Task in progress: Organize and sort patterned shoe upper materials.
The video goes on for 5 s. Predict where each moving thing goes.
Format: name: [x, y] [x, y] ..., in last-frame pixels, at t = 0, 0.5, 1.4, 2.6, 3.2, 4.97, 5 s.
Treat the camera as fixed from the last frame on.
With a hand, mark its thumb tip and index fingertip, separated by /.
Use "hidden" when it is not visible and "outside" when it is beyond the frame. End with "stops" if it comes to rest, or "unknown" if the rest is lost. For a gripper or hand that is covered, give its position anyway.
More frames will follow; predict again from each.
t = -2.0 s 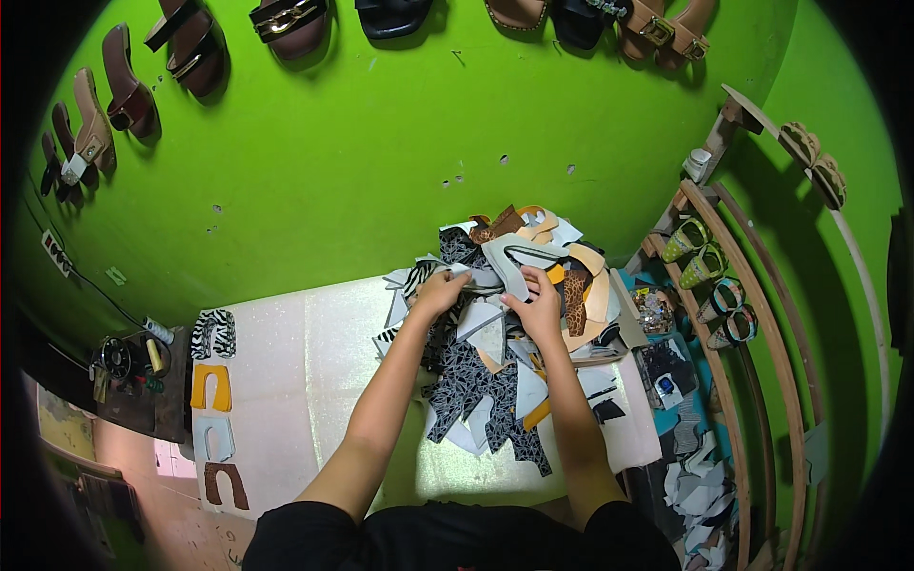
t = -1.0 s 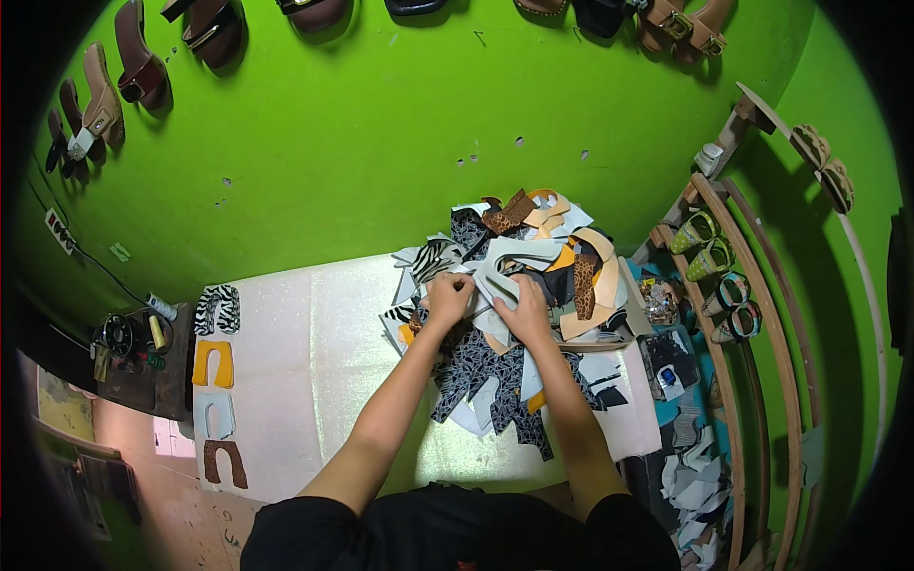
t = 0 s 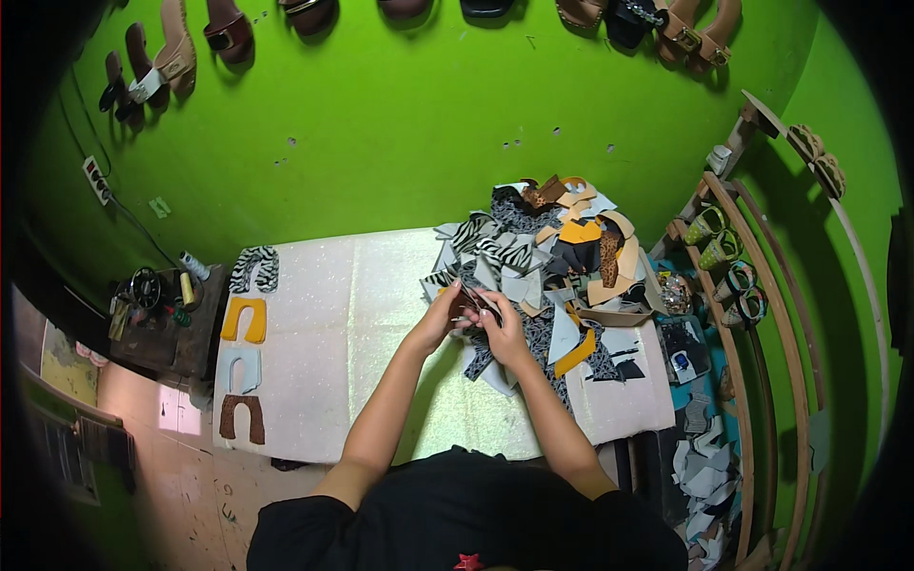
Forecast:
zebra-print upper with grey backing: [477, 303] [389, 324] [300, 358] [286, 395] [289, 357] [259, 266] [260, 265]
left hand: [456, 282]/[479, 294] [380, 320]/[411, 307] [311, 341]/[336, 346] [308, 364]/[320, 379] [290, 332]/[305, 348] [250, 267]/[246, 261] [251, 268]/[247, 262]
right hand: [483, 310]/[482, 297] [401, 358]/[405, 326] [317, 373]/[332, 335] [315, 363]/[305, 325] [319, 367]/[316, 352] [278, 277]/[289, 265] [278, 278]/[289, 265]

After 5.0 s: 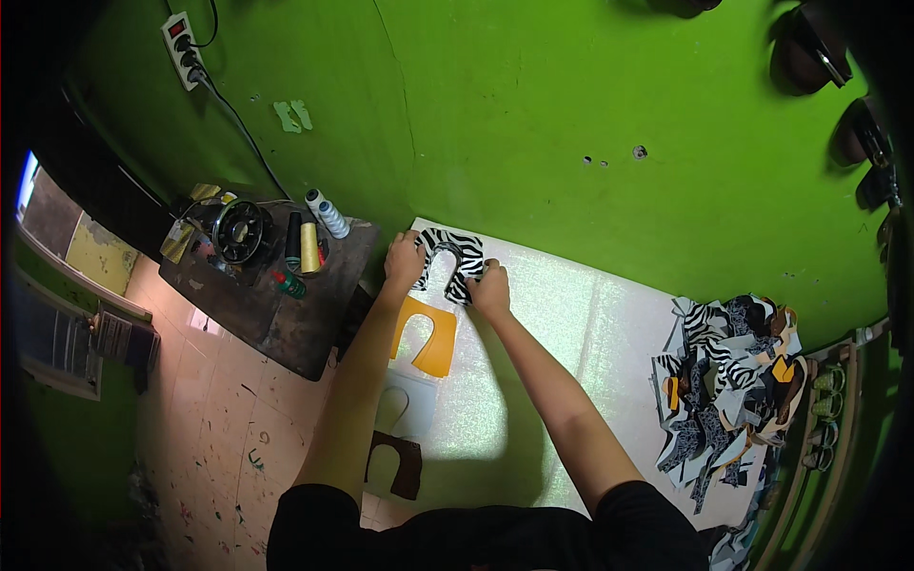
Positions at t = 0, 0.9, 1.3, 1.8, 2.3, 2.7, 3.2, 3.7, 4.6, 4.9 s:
zebra-print upper: hidden hidden hidden [686, 372] [681, 378] [690, 390] [686, 409] [668, 430] [634, 449] [640, 446]
zebra-print upper with white backing: hidden [723, 364] [723, 364] [723, 364] [723, 364] [724, 361] [752, 362] [766, 387] [665, 434] [669, 431]
left hand: [424, 248]/[416, 235] [550, 362]/[541, 332] [616, 432]/[616, 417] [681, 420]/[680, 402] [680, 386]/[668, 366] [687, 397]/[687, 389] [679, 404]/[683, 397] [666, 416]/[671, 410] [647, 425]/[647, 409] [653, 437]/[654, 410]
right hand: [469, 280]/[486, 267] [567, 397]/[563, 393] [673, 417]/[673, 410] [697, 393]/[712, 377] [717, 393]/[723, 381] [735, 382]/[741, 369] [766, 377]/[761, 372] [767, 407]/[769, 397] [657, 490]/[672, 464] [687, 447]/[701, 426]

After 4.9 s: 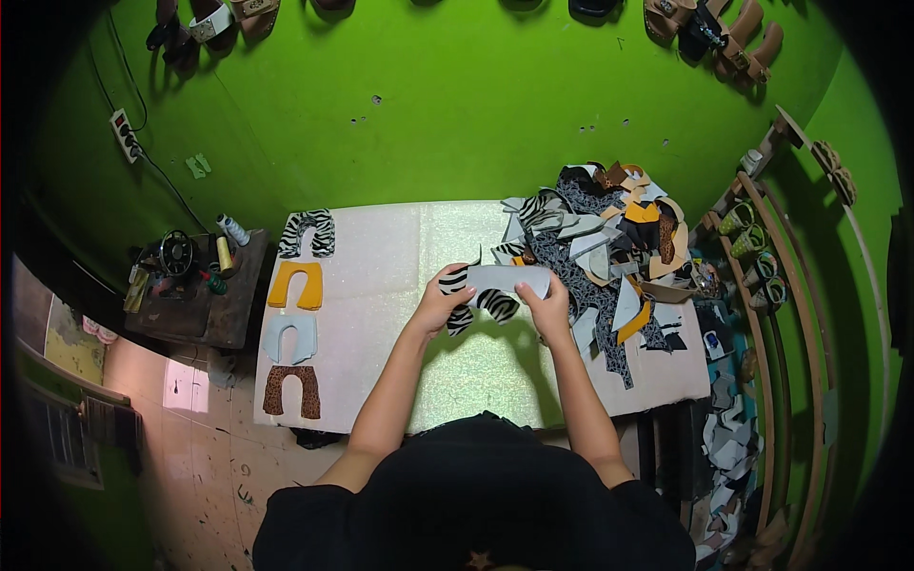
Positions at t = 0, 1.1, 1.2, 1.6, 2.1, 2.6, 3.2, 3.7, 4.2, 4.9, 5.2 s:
zebra-print upper: [456, 294] [442, 309] [440, 314] [428, 330] [392, 348] [375, 331] [365, 310] [340, 276] [305, 229] stops
zebra-print upper with white backing: [500, 285] [465, 293] [467, 305] [441, 319] [404, 339] [386, 323] [375, 306] [347, 273] [308, 227] stops
left hand: [474, 288]/[469, 268] [436, 311]/[453, 286] [436, 305]/[456, 294] [413, 317]/[433, 313] [385, 325]/[403, 316] [373, 326]/[387, 304] [355, 313]/[367, 300] [326, 283]/[328, 272] [291, 241]/[285, 228] [303, 243]/[297, 235] [302, 241]/[295, 232]
right hand: [517, 288]/[529, 269] [495, 298]/[508, 271] [493, 293]/[498, 271] [467, 282]/[451, 294] [422, 297]/[422, 305] [415, 292]/[419, 297] [394, 294]/[394, 293] [368, 265]/[366, 273] [333, 222]/[332, 216] [320, 254]/[330, 227] [322, 253]/[333, 225]

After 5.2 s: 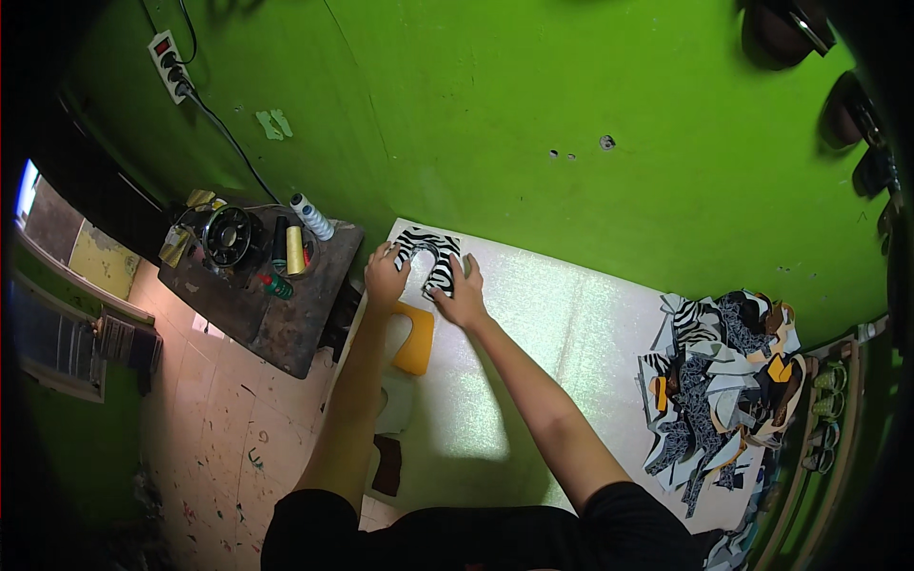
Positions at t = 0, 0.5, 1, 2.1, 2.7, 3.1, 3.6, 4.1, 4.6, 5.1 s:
pale grey upper: hidden hidden hidden [747, 382] [729, 375] [745, 379] [722, 396] [724, 403] [724, 417] [718, 412]
left hand: [408, 263]/[399, 246] [468, 341]/[464, 325] [559, 447]/[561, 433] [641, 475]/[649, 456] [648, 434]/[652, 421] [671, 408]/[675, 386] [687, 375]/[694, 345] [685, 370]/[695, 359] [685, 432]/[695, 422] [688, 449]/[699, 416]
right hand: [434, 292]/[456, 256] [535, 360]/[549, 342] [598, 427]/[604, 417] [709, 372]/[710, 350] [702, 375]/[702, 371] [717, 393]/[724, 390] [688, 428]/[696, 413] [676, 434]/[690, 416] [689, 435]/[697, 418] [771, 398]/[780, 392]

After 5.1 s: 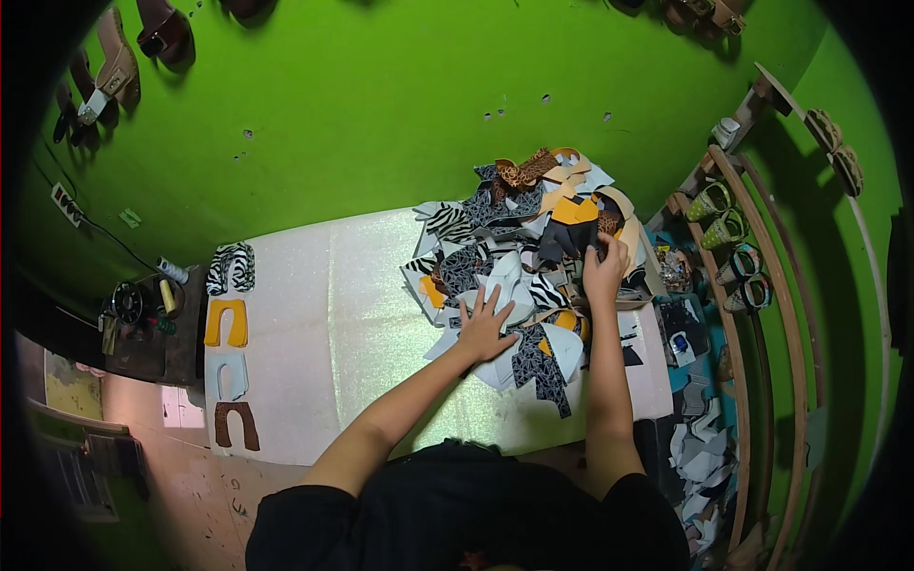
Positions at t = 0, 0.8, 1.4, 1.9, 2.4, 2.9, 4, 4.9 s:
leopard-print upper with brown backing: [608, 228] [587, 228] [587, 229] [572, 240] [499, 311] [471, 349] [373, 391] [354, 393]
leopard-print upper with black backing: [526, 168] [534, 165] [506, 148] [503, 243] [493, 286] [449, 345] [268, 408] [240, 401]
left hand: [517, 339]/[514, 301] [512, 196]/[511, 167] [490, 152]/[491, 153] [505, 257]/[492, 240] [499, 282]/[484, 270] [467, 329]/[456, 296] [321, 383]/[316, 344] [294, 388]/[292, 348]
right hand: [593, 248]/[603, 236] [556, 267]/[568, 255] [566, 252]/[601, 236] [562, 261]/[569, 245] [493, 323]/[503, 300] [486, 340]/[493, 306] [352, 349]/[351, 365] [333, 374]/[351, 347]

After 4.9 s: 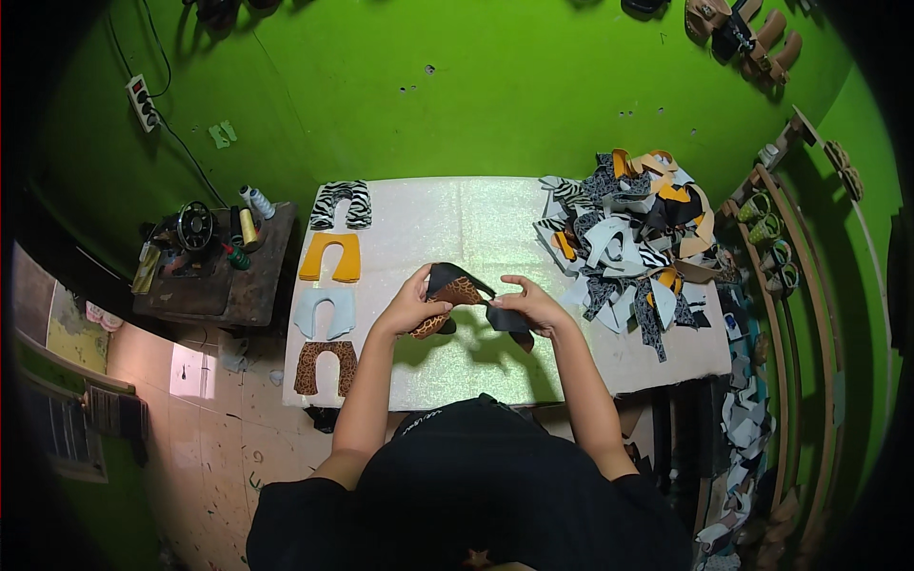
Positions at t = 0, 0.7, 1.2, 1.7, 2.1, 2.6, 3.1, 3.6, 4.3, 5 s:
leopard-print upper with brown backing: [510, 320] [498, 306] [528, 277] [566, 259] [526, 299] [510, 299] [505, 296] [482, 292] [462, 302] [455, 304]
leopard-print upper with black backing: [450, 291] [477, 289] [481, 294] [477, 296] [492, 296] [466, 281] [475, 279] [469, 291] [449, 312] [434, 340]
left hand: [451, 311]/[450, 271] [482, 306]/[482, 259] [485, 283]/[475, 261] [481, 283]/[472, 269] [502, 283]/[486, 274] [473, 268]/[461, 259] [478, 267]/[470, 256] [467, 280]/[471, 270] [463, 330]/[435, 289] [450, 314]/[446, 308]
right hand: [497, 297]/[502, 280] [507, 306]/[491, 316] [532, 283]/[531, 283] [556, 263]/[564, 254] [513, 309]/[510, 300] [521, 324]/[530, 319] [511, 307]/[515, 299] [484, 320]/[494, 294] [470, 295]/[469, 290] [469, 304]/[464, 293]

